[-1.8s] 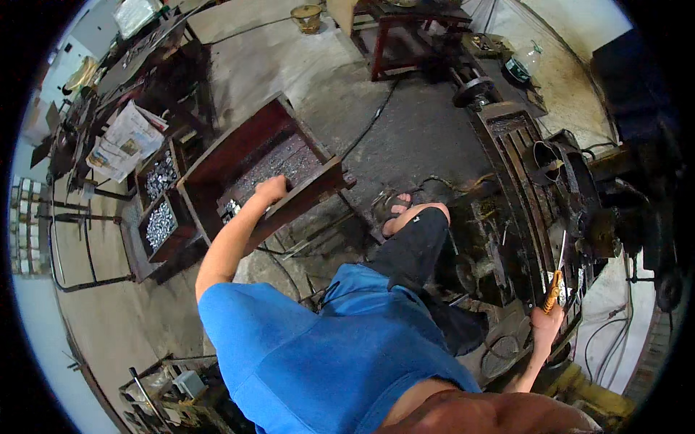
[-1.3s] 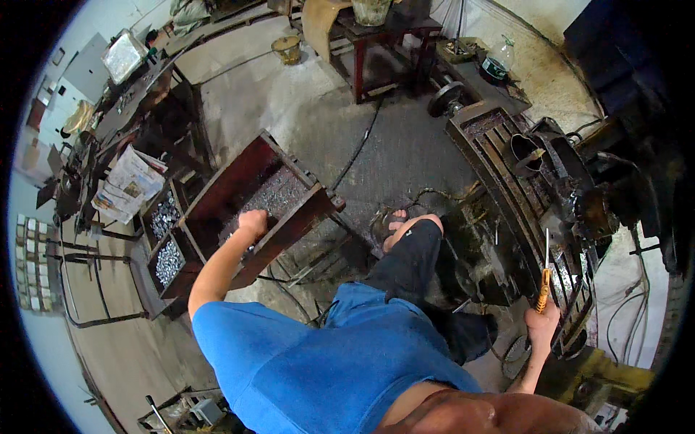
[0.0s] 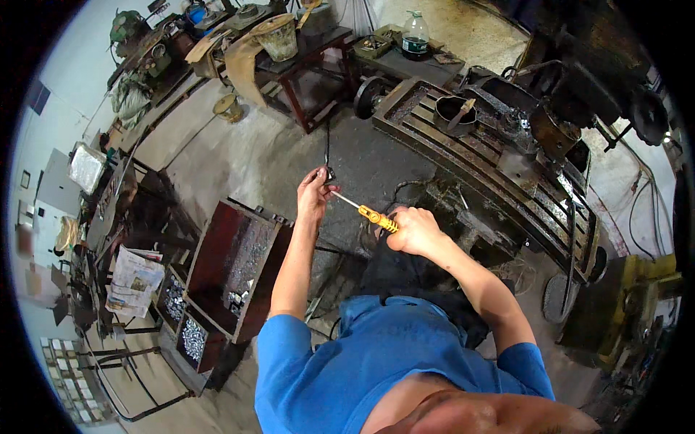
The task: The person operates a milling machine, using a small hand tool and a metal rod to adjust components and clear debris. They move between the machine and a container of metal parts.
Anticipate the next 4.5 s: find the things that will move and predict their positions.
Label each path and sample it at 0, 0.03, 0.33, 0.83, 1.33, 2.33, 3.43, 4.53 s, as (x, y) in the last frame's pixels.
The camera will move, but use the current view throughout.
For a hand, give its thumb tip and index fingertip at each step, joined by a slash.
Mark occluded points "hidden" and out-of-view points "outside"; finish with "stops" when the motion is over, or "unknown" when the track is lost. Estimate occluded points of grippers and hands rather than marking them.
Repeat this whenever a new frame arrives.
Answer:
yellow-handled hand tool: (369, 214) (371, 213) (382, 215) (538, 186) (534, 228) (532, 237) stops
black feed lever with white grip: hidden hidden hidden hidden hidden hidden (663, 211) (656, 223)
small metal block: (328, 175) (330, 175) (342, 184) (474, 158) (511, 159) (519, 150) (515, 147) (290, 142)
left hand: (322, 170)/(326, 168) (322, 170)/(326, 168) (336, 170)/(339, 170) (471, 159)/(471, 158) (507, 166)/(510, 155) (520, 155)/(516, 145) (517, 154)/(510, 144) (301, 141)/(293, 135)
right hand: (398, 237)/(402, 229) (398, 237)/(403, 229) (412, 242)/(415, 233) (535, 213)/(537, 218) (535, 250)/(534, 244) unknown

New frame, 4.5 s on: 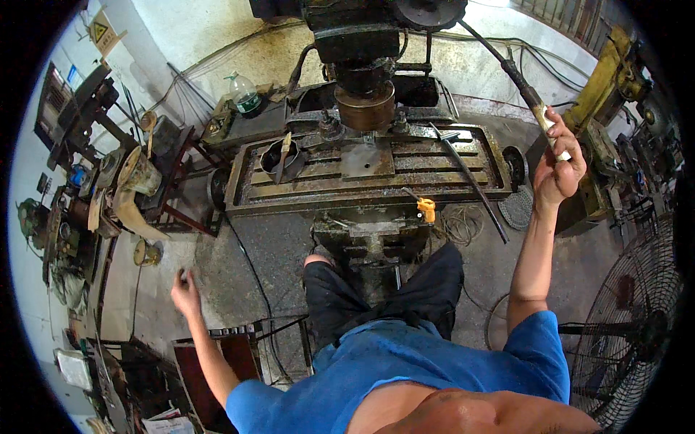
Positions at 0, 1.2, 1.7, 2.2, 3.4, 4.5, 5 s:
yellow-handled hand tool: (424, 204) (424, 204) (424, 204) (424, 204) (388, 162) (432, 184) (422, 205)
black feed lever with white grip: (526, 89) (525, 78) (545, 71) hidden hidden outside outside
small metal block: hidden hidden hidden hidden (214, 277) (364, 154) (367, 143)
left hand: (189, 272)/(183, 271) (244, 418)/(247, 421) (241, 410)/(244, 413) (185, 367)/(190, 367) (202, 268)/(207, 271) (360, 161)/(362, 150) (365, 148)/(363, 140)
right hand: (559, 160)/(554, 152) (564, 151)/(562, 142) (587, 131)/(582, 123) unknown

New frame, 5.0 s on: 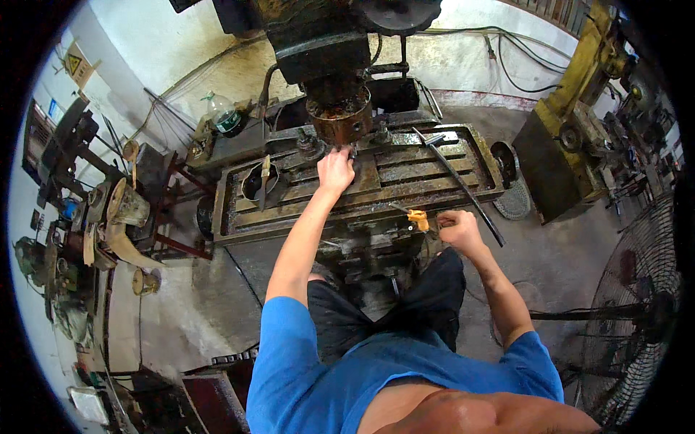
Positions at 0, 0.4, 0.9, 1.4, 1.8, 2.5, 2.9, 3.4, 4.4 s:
black feed lever with white grip: outside outside (530, 69) (528, 72) (528, 77) (517, 59) (521, 63) (518, 64) (516, 77)
wooden-handled oil brush: (264, 179) (264, 179) (264, 179) (264, 179) (264, 179) (253, 192) (245, 198) (239, 214) (318, 170)
left hand: (350, 161)/(347, 153) (350, 155)/(341, 149) (351, 157)/(338, 161) (351, 156)/(338, 158) (349, 157)/(336, 156) (252, 198)/(253, 191) (236, 206)/(239, 199) (225, 226)/(225, 224) (311, 174)/(310, 171)
right hand: (443, 230)/(441, 216) (594, 23)/outside (592, 141)/(583, 124) (579, 136)/(573, 131) (569, 137)/(569, 135) (577, 130)/(573, 124) (574, 127)/(573, 123) (571, 128)/(567, 122) (559, 153)/(560, 148)

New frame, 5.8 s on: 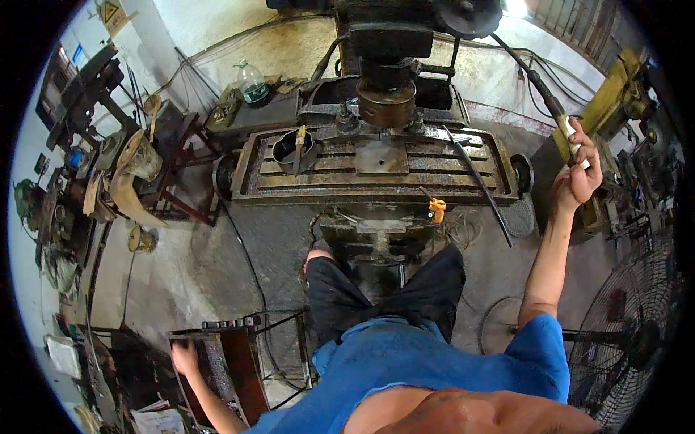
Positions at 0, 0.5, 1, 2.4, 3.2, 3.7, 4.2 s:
yellow-handled hand tool: (435, 205) (435, 205) (435, 205) (401, 151) (491, 176) (436, 205) (436, 205)
black feed lever with white grip: (546, 95) (562, 86) (573, 28) hidden hidden hidden (581, 21)
small metal block: hidden hidden hidden (226, 239) (384, 146) (383, 140) (378, 135)
left hand: (193, 338)/(183, 340) (233, 383)/(228, 384) (198, 378)/(197, 376) (216, 235)/(222, 233) (382, 156)/(382, 146) (382, 145)/(380, 138) (382, 142)/(373, 133)
right hand: (577, 163)/(577, 161) (601, 137)/(597, 134) (632, 95)/(626, 71) (411, 170)/(417, 168) (479, 202)/(469, 187) (449, 221)/(450, 212) unknown

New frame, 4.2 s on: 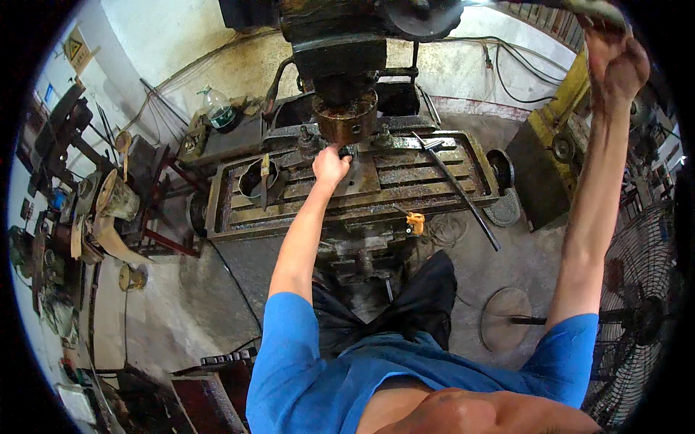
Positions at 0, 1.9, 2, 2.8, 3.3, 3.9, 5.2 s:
yellow-handled hand tool: (413, 219) (413, 219) (413, 219) (413, 219) (413, 219) (413, 219) (386, 192)
black feed lever with white grip: (556, 3) (518, 101) (515, 102) (523, 96) (530, 82) (542, 14) hidden
small metal block: (345, 152) (207, 396) (207, 396) hidden hidden hidden hidden
small metal block: hidden hidden hidden hidden (177, 391) (231, 252) (231, 244)
left hand: (349, 159)/(340, 151) (212, 392)/(211, 393) (218, 396)/(216, 397) (241, 405)/(238, 405) (172, 394)/(173, 388) (214, 245)/(226, 247) (235, 245)/(236, 240)

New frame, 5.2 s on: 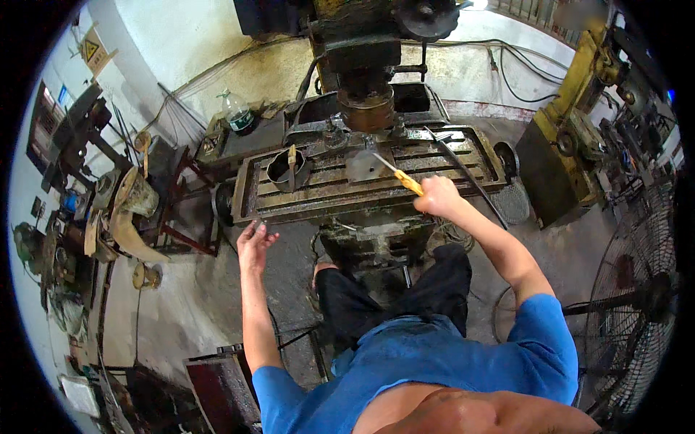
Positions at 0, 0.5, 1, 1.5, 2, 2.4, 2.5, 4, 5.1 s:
yellow-handled hand tool: (403, 177) (410, 207) (449, 170) (456, 158) (426, 205) stops
small metal block: (258, 226) (339, 197) (368, 154) (368, 162) (350, 158) (352, 156) (351, 156) (366, 144) (365, 144)
left hand: (262, 226)/(263, 222) (343, 204)/(338, 191) (367, 175)/(373, 166) (372, 170)/(358, 166) (360, 161)/(349, 156) (362, 162)/(355, 153) (362, 165)/(353, 157) (369, 150)/(357, 148) (369, 150)/(356, 150)
right hand: (423, 199)/(427, 193) (440, 224)/(443, 218) (466, 202)/(467, 193) (458, 186)/(450, 170) (434, 215)/(432, 204) (447, 232)/(444, 222) (447, 234)/(444, 226) unknown

